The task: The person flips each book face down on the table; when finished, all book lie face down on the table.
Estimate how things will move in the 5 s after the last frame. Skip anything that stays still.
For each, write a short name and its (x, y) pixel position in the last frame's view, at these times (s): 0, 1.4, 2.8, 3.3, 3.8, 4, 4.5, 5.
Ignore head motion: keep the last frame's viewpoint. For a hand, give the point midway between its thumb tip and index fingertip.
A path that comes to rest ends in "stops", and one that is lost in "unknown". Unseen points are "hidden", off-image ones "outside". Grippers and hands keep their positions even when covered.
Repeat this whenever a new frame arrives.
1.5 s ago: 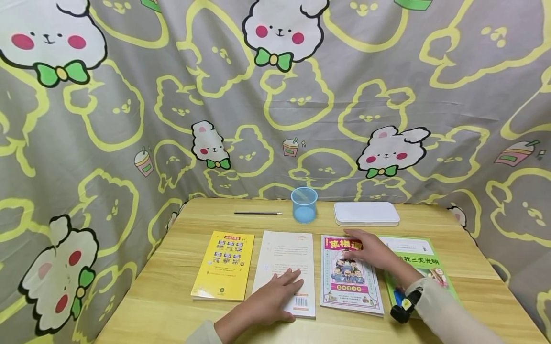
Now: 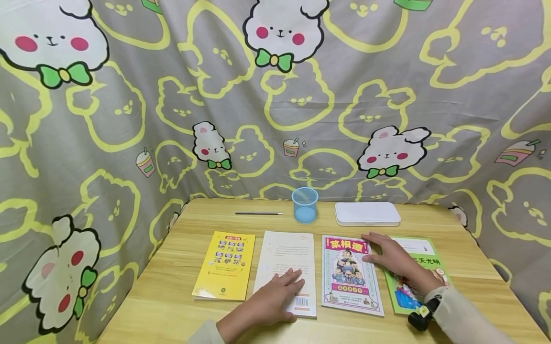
book with pink title and pale blue back: (350, 273) (350, 273) (352, 272) (354, 271) (357, 268) (359, 267) stops
left hand: (302, 304) (337, 300) (334, 296) (336, 288) (343, 280) (347, 279) (357, 278) (360, 280)

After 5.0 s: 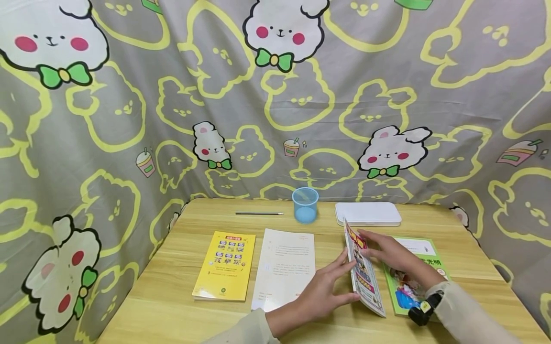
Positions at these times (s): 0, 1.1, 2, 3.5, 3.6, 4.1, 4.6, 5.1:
book with pink title and pale blue back: (363, 267) (357, 267) (344, 260) (358, 264) (358, 264) (356, 267) (354, 270) (353, 272)
left hand: (360, 280) (363, 278) (363, 280) (363, 292) (362, 293) (359, 299) (353, 305) (350, 307)
right hand: (361, 241) (343, 220) (344, 218) (369, 230) (370, 231) (372, 238) (369, 242) (370, 249)

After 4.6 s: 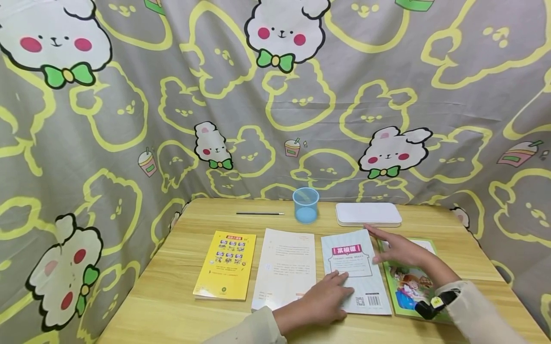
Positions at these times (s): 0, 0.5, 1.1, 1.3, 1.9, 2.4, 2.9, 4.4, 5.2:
right hand: (370, 243) (370, 249) (369, 254) (369, 254) (368, 256) (372, 253) (387, 251) (426, 247) (427, 247)

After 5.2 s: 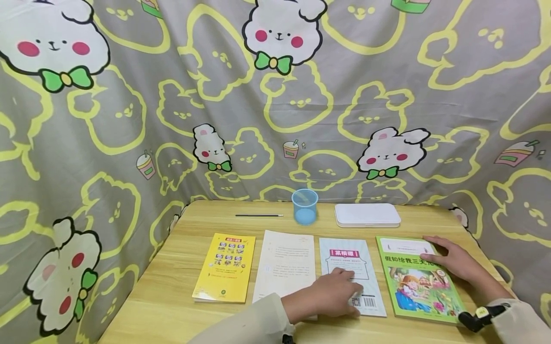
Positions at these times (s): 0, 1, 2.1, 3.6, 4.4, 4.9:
left hand: (365, 307) (410, 304) (413, 303) (419, 287) (421, 286) (422, 284)

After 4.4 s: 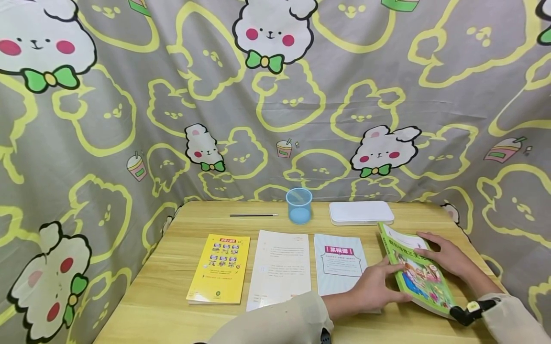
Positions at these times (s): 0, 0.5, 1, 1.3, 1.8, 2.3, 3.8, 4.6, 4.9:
green illustrated book: (417, 269) (417, 267) (417, 265) (417, 265) (413, 265) (406, 262) (400, 256) (405, 256) (410, 259)
right hand: (420, 243) (415, 241) (405, 230) (401, 224) (397, 216) (396, 212) (401, 209) (407, 212) (413, 214)

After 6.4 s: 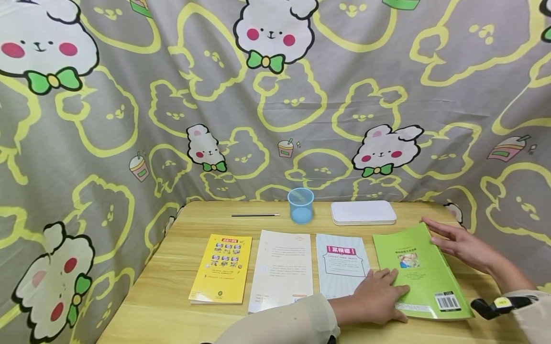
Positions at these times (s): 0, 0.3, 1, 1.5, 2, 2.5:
right hand: (430, 229) (430, 231) (427, 238) (425, 242) (424, 242) unknown

